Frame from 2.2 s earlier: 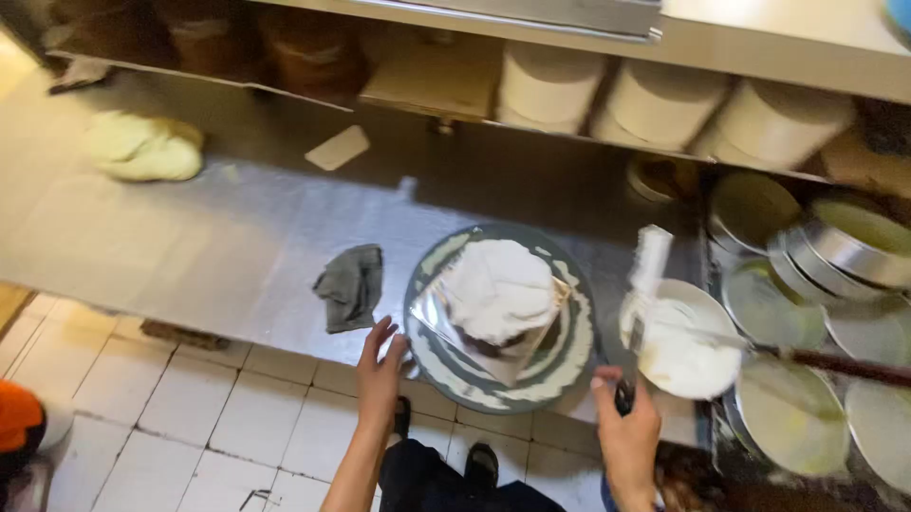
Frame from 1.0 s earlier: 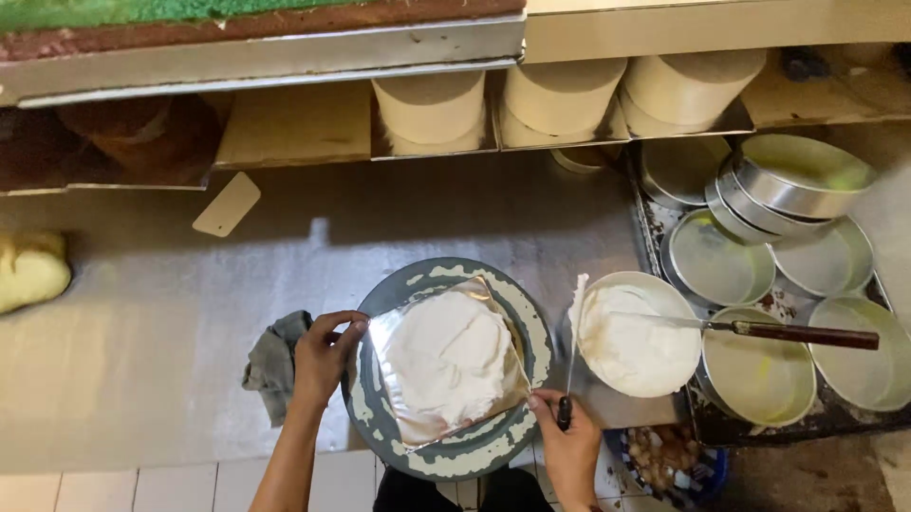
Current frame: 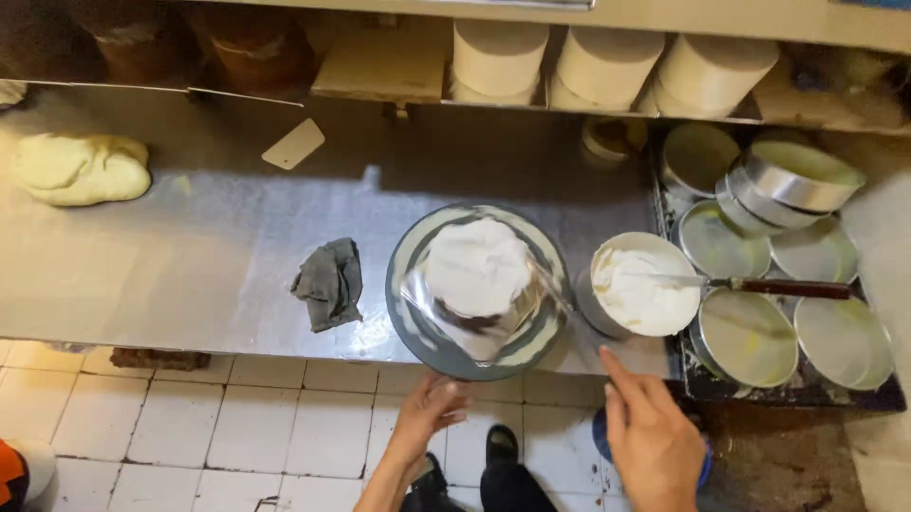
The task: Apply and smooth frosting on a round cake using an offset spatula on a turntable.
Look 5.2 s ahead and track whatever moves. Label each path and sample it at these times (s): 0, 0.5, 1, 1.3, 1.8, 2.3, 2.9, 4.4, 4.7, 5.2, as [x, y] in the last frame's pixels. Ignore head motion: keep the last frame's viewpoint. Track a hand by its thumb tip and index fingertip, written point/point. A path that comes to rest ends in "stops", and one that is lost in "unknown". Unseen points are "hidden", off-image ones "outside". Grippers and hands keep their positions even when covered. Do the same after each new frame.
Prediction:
green cake turntable: [477, 292] [485, 300] [493, 315] [490, 313] [495, 319] [496, 316] [500, 327] [636, 322] stops
frosted cake on foil board: [477, 276] [488, 286] [499, 299] [493, 296] [495, 305] [499, 308] [504, 310] [640, 311] stops
black-handled spatula: [587, 338] [583, 345] [578, 350] [572, 347] [570, 353] [554, 350] [551, 351] hidden [674, 309] [744, 403]
left hand: [455, 389]/[452, 368] [416, 359]/[414, 343] [427, 377]/[439, 367] [471, 394]/[476, 389] [449, 378]/[453, 373] [481, 394]/[493, 399] [455, 383]/[463, 381] [394, 439]/[401, 425] [378, 487]/[391, 475] [606, 386]/[584, 346]
right hand: [617, 394]/[606, 353] [623, 392]/[609, 356] [616, 407]/[597, 365] [609, 407]/[591, 363] [601, 404]/[586, 363] [587, 403]/[572, 363] [582, 404]/[567, 363] unknown

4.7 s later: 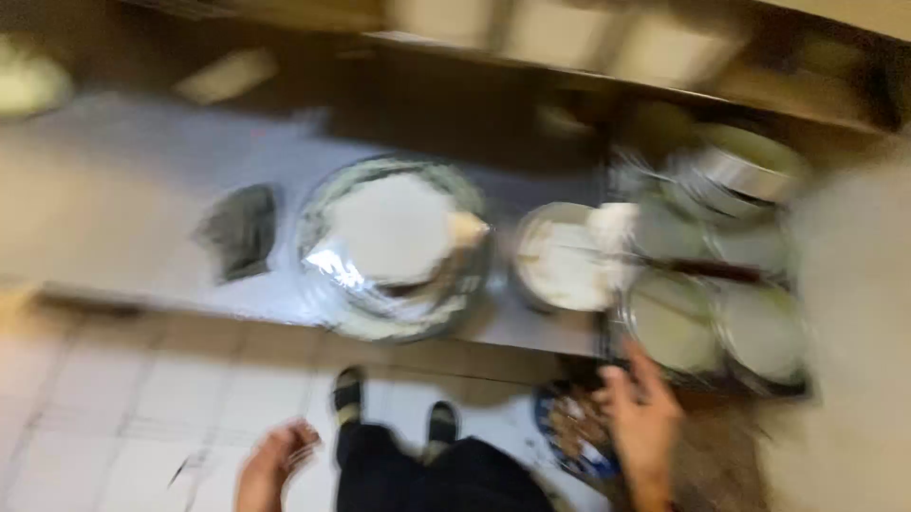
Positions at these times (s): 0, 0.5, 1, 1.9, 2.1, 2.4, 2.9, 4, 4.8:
green cake turntable: [394, 249] [394, 249] [394, 249] [394, 249] [394, 249] [394, 249] [394, 249] [411, 277] [380, 276]
frosted cake on foil board: [394, 233] [394, 233] [394, 233] [394, 233] [394, 233] [394, 233] [394, 233] [419, 266] [369, 268]
black-handled spatula: [621, 299] [666, 397] [661, 318] [739, 406] [751, 420] [767, 438] [671, 338] [624, 284] [363, 240]
wooden-handled spatula: [676, 266] [676, 266] [676, 266] [676, 266] [652, 223] [630, 183] [303, 197] stops
left hand: [297, 433]/[313, 424] [540, 364]/[528, 323] [566, 364]/[546, 323] [678, 447]/[689, 432] unknown
right hand: [615, 380]/[634, 344] [705, 457]/[693, 409] [655, 311]/[666, 320] [723, 413]/[711, 382] [712, 387]/[704, 363] outside/[727, 497] [703, 362]/[698, 340] [671, 313]/[654, 294] [368, 256]/[363, 235]

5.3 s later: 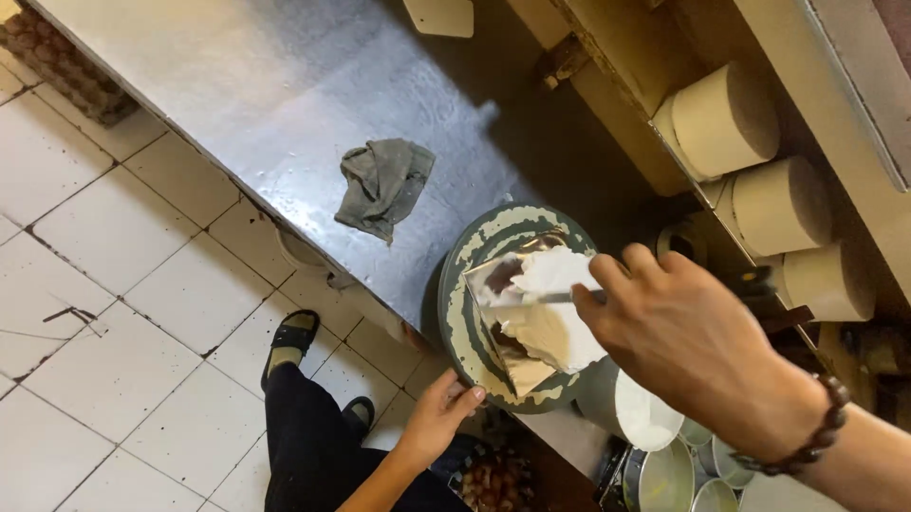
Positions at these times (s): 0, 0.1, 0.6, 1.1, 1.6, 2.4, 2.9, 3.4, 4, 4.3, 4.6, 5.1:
green cake turntable: [522, 307] [522, 305] [527, 306] [519, 304] [520, 306] [543, 322] stops
frosted cake on foil board: [547, 307] [547, 307] [551, 308] [546, 307] [545, 306] [536, 315] [538, 315] [603, 326] stops
black-handled spatula: [612, 294] [619, 288] [619, 301] [630, 283] [628, 305] [636, 389] [578, 378] [707, 497] [652, 471] [643, 495] [728, 468] [650, 482]
left hand: [479, 394]/[484, 375] [481, 392]/[484, 370] [471, 372]/[472, 346] [494, 381]/[484, 353] [485, 370]/[480, 338] [458, 260]/[466, 245] [484, 234]/[486, 228] [330, 286]/[322, 312] [573, 466]/[556, 393] [572, 461]/[556, 391] [574, 468]/[553, 402] [585, 484]/[566, 407]
right hand: [626, 312]/[605, 279] [619, 312]/[590, 275] [629, 321]/[600, 289] [624, 306]/[597, 269] [620, 321]/[611, 293] [578, 426]/[583, 414] [541, 398]/[540, 393] [713, 507]/[713, 493] [659, 474]/[643, 455] outside/[657, 499] [753, 496]/[732, 462] [673, 490]/[653, 477]

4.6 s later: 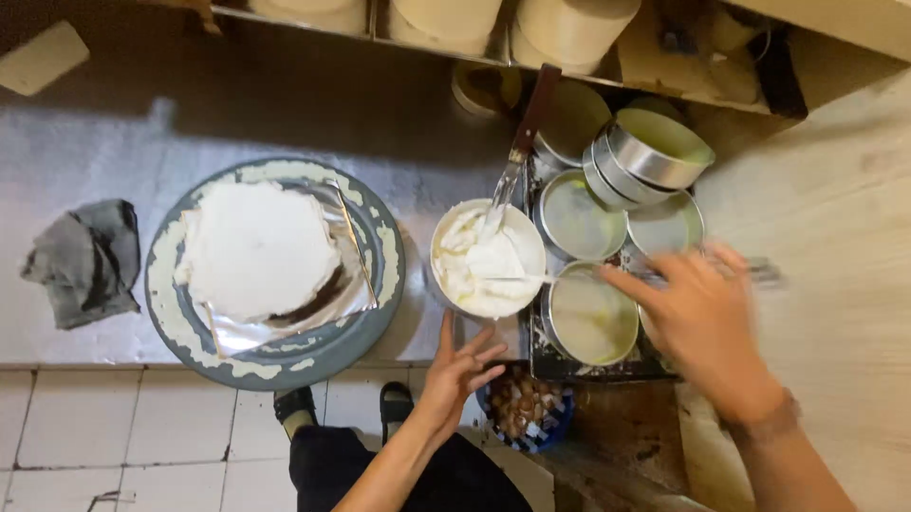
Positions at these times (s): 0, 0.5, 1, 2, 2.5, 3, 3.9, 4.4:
green cake turntable: [275, 274] [275, 274] [279, 282] [259, 285] [267, 286] [272, 289] [284, 282] [274, 290]
frosted cake on foil board: [265, 255] [265, 255] [244, 270] [228, 278] [240, 276] [253, 277] [275, 270] [269, 274]
black-handled spatula: [605, 277] [579, 329] [554, 246] [165, 232] [188, 263] [196, 253] [221, 268] [542, 224]
left hand: [479, 369]/[447, 314] [493, 380]/[454, 313] [301, 380]/[312, 349] [238, 325]/[247, 306] [233, 315]/[246, 298] [282, 344]/[300, 322] [332, 347]/[345, 345] [417, 404]/[422, 363]
right hand: [647, 291]/[604, 269] [602, 323]/[586, 319] [608, 274]/[583, 245] [185, 250]/[146, 234] [200, 277]/[183, 255] [222, 269]/[186, 251] [225, 276]/[223, 258] [605, 216]/[564, 206]

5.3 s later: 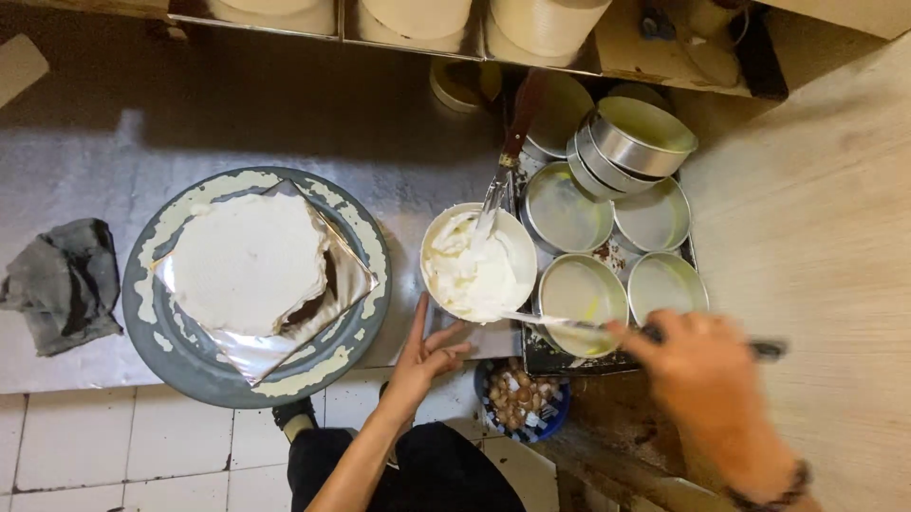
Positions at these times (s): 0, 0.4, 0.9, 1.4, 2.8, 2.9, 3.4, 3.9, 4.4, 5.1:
black-handled spatula: [626, 334] [568, 291] [536, 308] [271, 248] [162, 251] [150, 264] [208, 237] [326, 253] [546, 324] [630, 350]
left hand: [452, 359]/[425, 298] [468, 359]/[425, 298] [431, 380]/[413, 335] [266, 339]/[277, 322] [315, 351]/[320, 333] [317, 351]/[323, 332] [341, 345]/[348, 355] [376, 385]/[380, 365] [454, 373]/[422, 306] [476, 368]/[434, 304]
right hand: [652, 331]/[604, 310] [570, 287]/[549, 281] [590, 341]/[575, 317] [344, 231]/[266, 236] [183, 277]/[150, 262] [169, 297]/[132, 274] [218, 254]/[185, 231] [380, 237]/[328, 234] [548, 322]/[530, 315] [651, 362]/[614, 329]

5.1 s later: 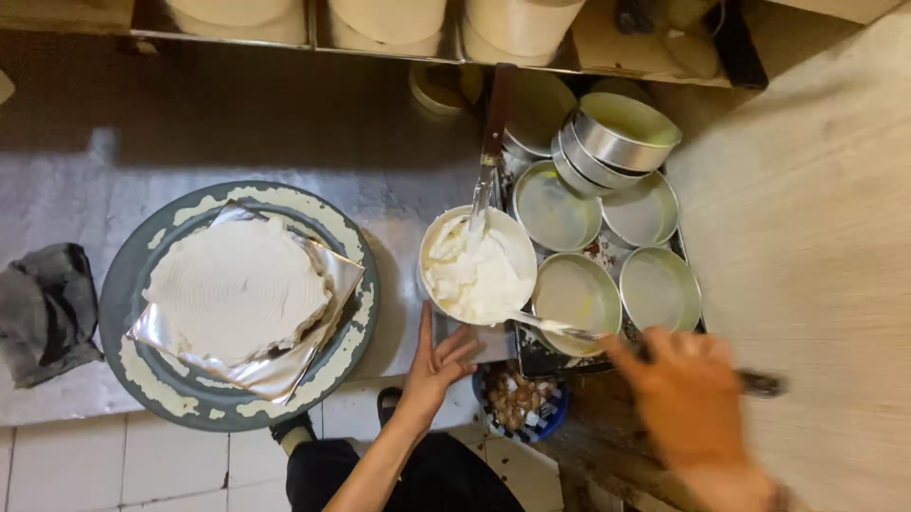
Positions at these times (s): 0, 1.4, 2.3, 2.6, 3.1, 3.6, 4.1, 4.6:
green cake turntable: [239, 306] [227, 292] [227, 309] [202, 322] [194, 323] [228, 305] [221, 313] [243, 299]
frosted cake on foil board: [238, 292] [224, 280] [230, 303] [203, 319] [193, 320] [233, 299] [223, 307] [252, 292]
black-handled spatula: [626, 347] [457, 246] [123, 291] [94, 257] [84, 325] [140, 279] [123, 346] [79, 261]
left hand: [472, 370]/[427, 305] [288, 383]/[304, 391] [292, 387]/[305, 364] [222, 371]/[234, 342] [176, 360]/[194, 327] [298, 367]/[310, 353] [268, 376]/[281, 353] [331, 374]/[352, 371]
right hand: [647, 359]/[609, 327] [528, 261]/[482, 232] [141, 317]/[98, 293] [118, 285]/[69, 264] [123, 347]/[55, 340] [153, 296]/[119, 278] [158, 354]/[86, 355] [107, 289]/[62, 274]

